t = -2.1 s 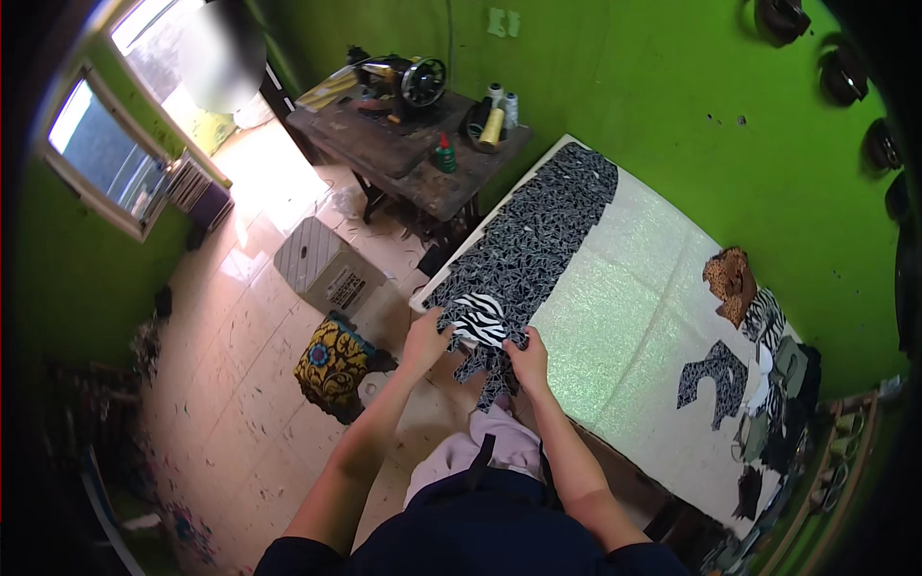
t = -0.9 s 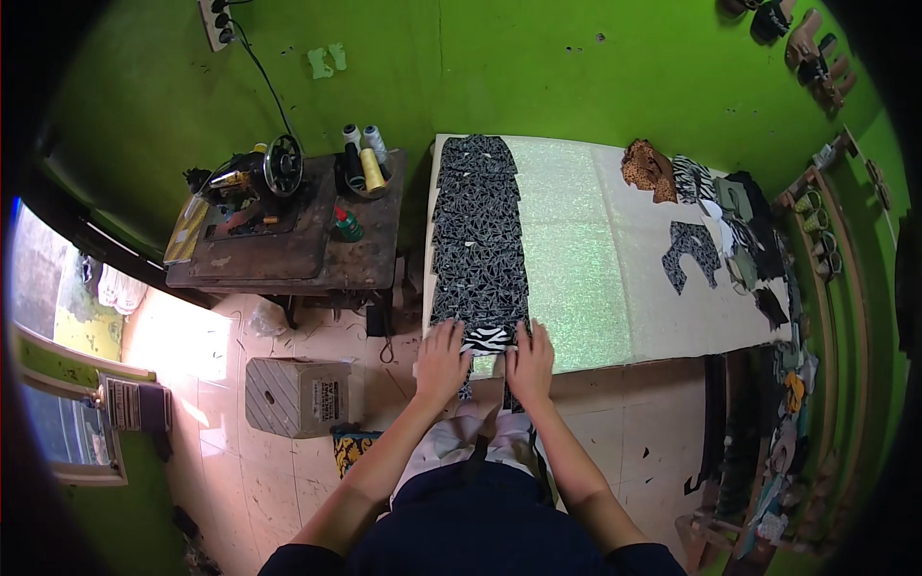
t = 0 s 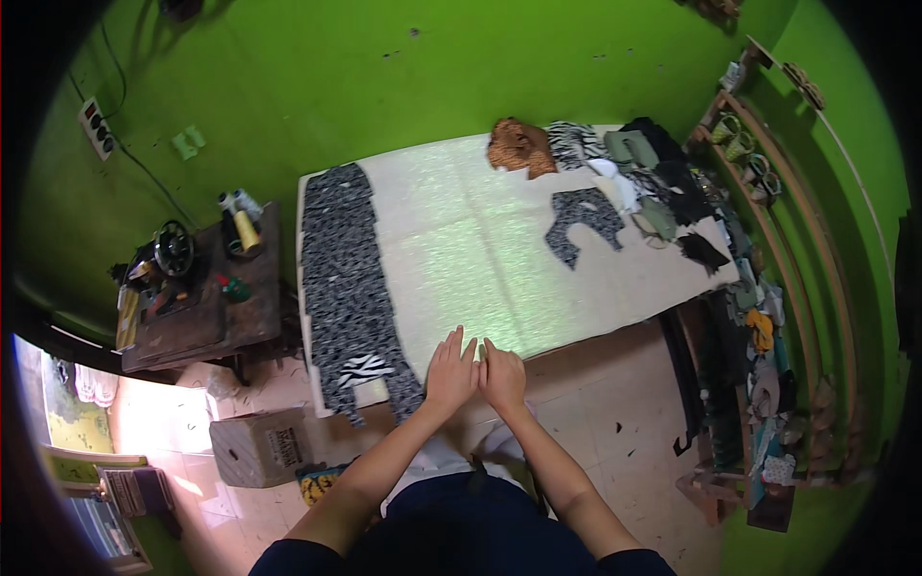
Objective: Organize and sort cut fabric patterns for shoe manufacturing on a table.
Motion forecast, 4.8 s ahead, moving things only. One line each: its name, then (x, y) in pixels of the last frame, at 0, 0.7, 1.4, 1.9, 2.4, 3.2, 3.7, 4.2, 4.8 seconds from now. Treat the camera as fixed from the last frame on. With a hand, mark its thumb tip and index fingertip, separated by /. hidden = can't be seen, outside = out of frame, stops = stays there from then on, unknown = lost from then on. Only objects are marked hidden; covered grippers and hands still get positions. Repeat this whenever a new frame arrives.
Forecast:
grey patterned U-shaped cutout: (582, 206) (582, 206) (572, 209) (598, 242) (623, 254) (635, 259) stops
zebra-print fabric strip: hidden hidden hidden hidden hidden (647, 185) (640, 184) (644, 203) (608, 264)
left hand: (476, 363)/(473, 339) (566, 298)/(550, 274) (559, 257)/(539, 234) (570, 253)/(564, 247) (600, 268)/(597, 251) (655, 208)/(649, 190) (652, 202)/(644, 186) (630, 200)/(623, 203) (600, 270)/(595, 270)
right hand: (482, 362)/(487, 341) (603, 269)/(601, 262) (579, 241)/(579, 218) (617, 255)/(615, 250) (634, 276)/(634, 255) (660, 185)/(660, 175) (645, 191)/(644, 184) (659, 210)/(655, 197) (620, 264)/(615, 254)

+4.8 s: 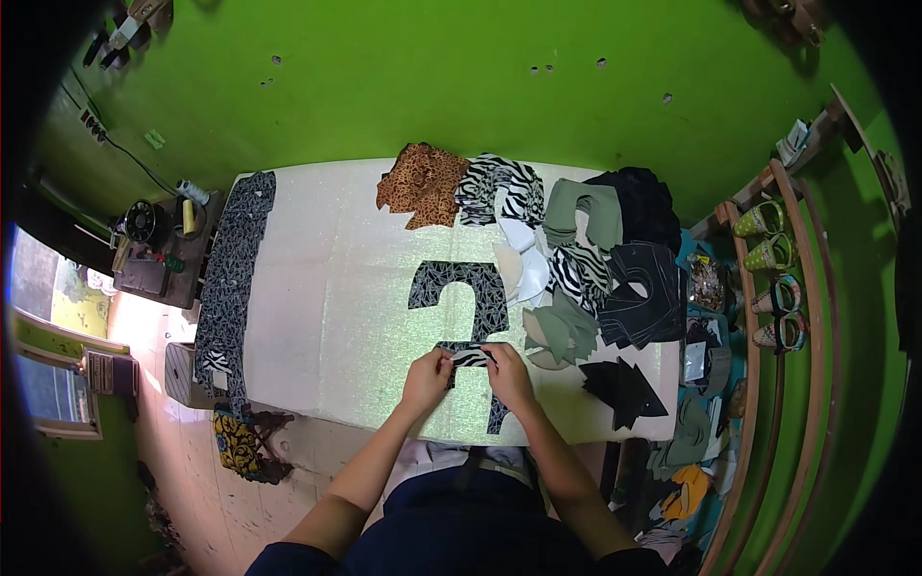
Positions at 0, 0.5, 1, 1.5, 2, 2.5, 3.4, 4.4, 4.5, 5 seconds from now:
grey patterned U-shaped cutout: (483, 350) (470, 349) (478, 350) (468, 354) (336, 392) (253, 402) (229, 357) (226, 357) (229, 357) (226, 366)
zebra-print fabric strip: (470, 357) (465, 358) (470, 359) (458, 365) (328, 409) (239, 413) (218, 364) (214, 365) (217, 365) (208, 365)
left hand: (451, 362)/(451, 358) (452, 367)/(445, 363) (449, 367)/(433, 349) (436, 372)/(425, 365) (321, 410)/(314, 403) (237, 415)/(230, 407) (218, 366)/(213, 355) (236, 386)/(231, 362) (238, 386)/(232, 362) (243, 391)/(242, 368)
right hand: (491, 361)/(487, 348) (487, 362)/(486, 347) (494, 367)/(522, 349) (482, 370)/(495, 362) (371, 398)/(374, 391) (281, 403)/(285, 398) (249, 367)/(260, 355) (243, 378)/(244, 358) (244, 378)/(246, 357) (251, 381)/(254, 360)

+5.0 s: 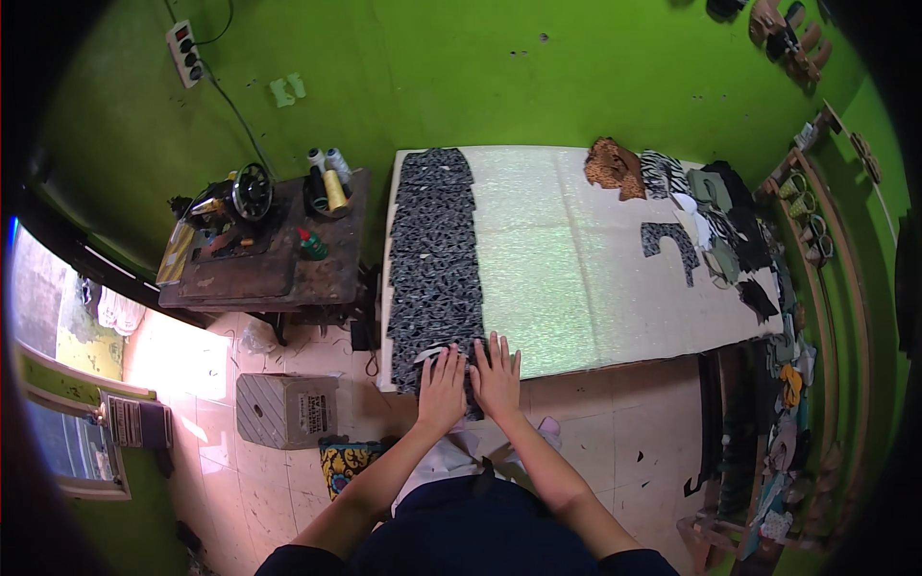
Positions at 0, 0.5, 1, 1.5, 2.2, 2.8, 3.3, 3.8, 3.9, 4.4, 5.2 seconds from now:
grey patterned U-shaped cutout: (670, 230) (670, 230) (670, 230) (676, 229) (691, 260) (723, 253) stops
zebra-print fabric strip: hidden hidden hidden hidden hidden (714, 226) (706, 225) (710, 228) (715, 229) (698, 244) (660, 280)
left hand: (461, 385)/(459, 356) (600, 354)/(598, 326) (644, 307)/(637, 292) (645, 257)/(626, 238) (646, 301)/(637, 295) (712, 254)/(707, 237) (715, 250)/(713, 233) (716, 250)/(713, 234) (718, 244)/(710, 233) (685, 247)/(680, 246) (649, 286)/(645, 278)
right hand: (471, 369)/(477, 342) (617, 348)/(628, 325) (672, 308)/(674, 298) (672, 269)/(680, 257) (688, 301)/(685, 295) (726, 234)/(725, 228) (714, 236)/(712, 230) (715, 231)/(716, 235) (721, 226)/(722, 227) (713, 254)/(712, 242) (672, 283)/(671, 280)

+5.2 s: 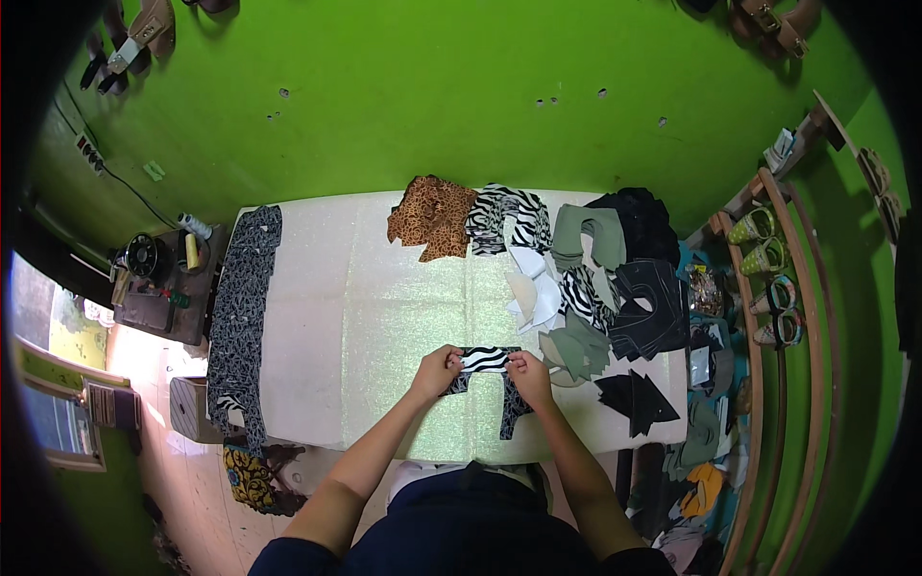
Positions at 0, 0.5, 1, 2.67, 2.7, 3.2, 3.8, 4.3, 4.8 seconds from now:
grey patterned U-shaped cutout: (507, 386) (492, 354) (490, 353) (475, 418) (473, 423) (377, 469) (242, 423) (231, 399) (236, 399)
zebra-print fabric strip: (484, 359) (482, 361) (482, 362) (462, 410) (459, 415) (376, 466) (245, 423) (230, 400) (231, 403)
left hand: (461, 366)/(460, 355) (463, 369)/(459, 362) (466, 370)/(463, 362) (436, 402)/(426, 392) (434, 407)/(424, 398) (363, 464)/(353, 453) (246, 427)/(237, 415) (232, 400)/(225, 387) (238, 405)/(232, 390)
right hand: (505, 364)/(509, 357) (506, 371)/(511, 362) (509, 371)/(513, 363) (494, 406)/(504, 404) (493, 412)/(500, 409) (425, 454)/(429, 447) (286, 418)/(294, 411) (263, 403)/(276, 392) (269, 408)/(281, 393)

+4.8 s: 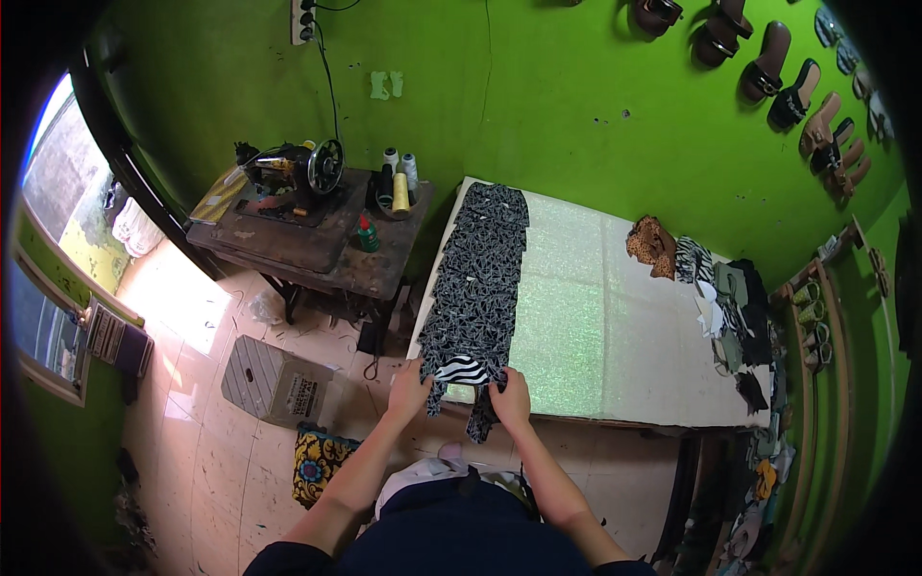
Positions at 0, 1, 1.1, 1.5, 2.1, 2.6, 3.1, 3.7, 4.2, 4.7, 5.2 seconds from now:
stack of leopard-print cutouts: (651, 245) (651, 245) (651, 245) (651, 245) (651, 245) (651, 245) (651, 245) (646, 252) (636, 268) (640, 248) (688, 311)
left hand: (432, 379)/(421, 361) (467, 401)/(466, 373) (485, 404)/(486, 377) (580, 422)/(583, 399) (644, 413)/(641, 410) (660, 385)/(657, 380) (651, 344)/(648, 339) (636, 239)/(623, 224) (631, 258)/(614, 248) (639, 244)/(629, 232) (693, 296)/(683, 282)
right hand: (489, 384)/(504, 369) (479, 398)/(490, 371) (499, 396)/(511, 373) (589, 416)/(601, 397) (657, 416)/(656, 413) (663, 382)/(659, 378) (664, 336)/(658, 333) (652, 250)/(657, 239) (642, 262)/(649, 249) (643, 248)/(654, 214) (698, 304)/(683, 282)

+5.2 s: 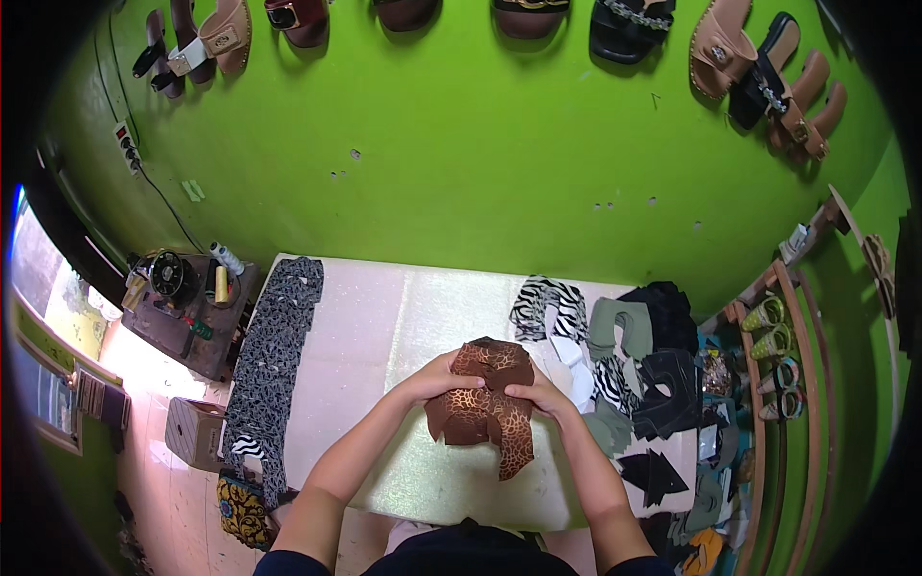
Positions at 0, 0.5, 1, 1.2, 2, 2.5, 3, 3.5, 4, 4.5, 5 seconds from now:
stack of leopard-print cutouts: (486, 400) (495, 384) stops
single leopard-print cutout: hidden hidden (488, 403) (487, 402) (483, 440) (493, 501) (514, 471) (525, 457) (536, 461) stops
small white fabric piece: hidden hidden hidden hidden hidden hidden (574, 391) (574, 391) (571, 384) (569, 399) (564, 412)
left hand: (484, 384)/(488, 356) (472, 367)/(455, 344) (482, 403)/(492, 383) (471, 401)/(482, 380) (491, 444)/(488, 433) (475, 493)/(484, 482) (491, 460)/(498, 451) (507, 454)/(510, 439) (538, 437)/(539, 424) (544, 424)/(544, 414) (551, 421)/(546, 404)
right hand: (504, 391)/(505, 350) (520, 369)/(541, 341) (490, 403)/(496, 399) (490, 402)/(497, 381) (481, 445)/(480, 430) (502, 494)/(501, 491) (525, 468)/(523, 458) (541, 456)/(541, 443) (570, 399)/(569, 379) (573, 393)/(571, 391) (559, 414)/(558, 409)

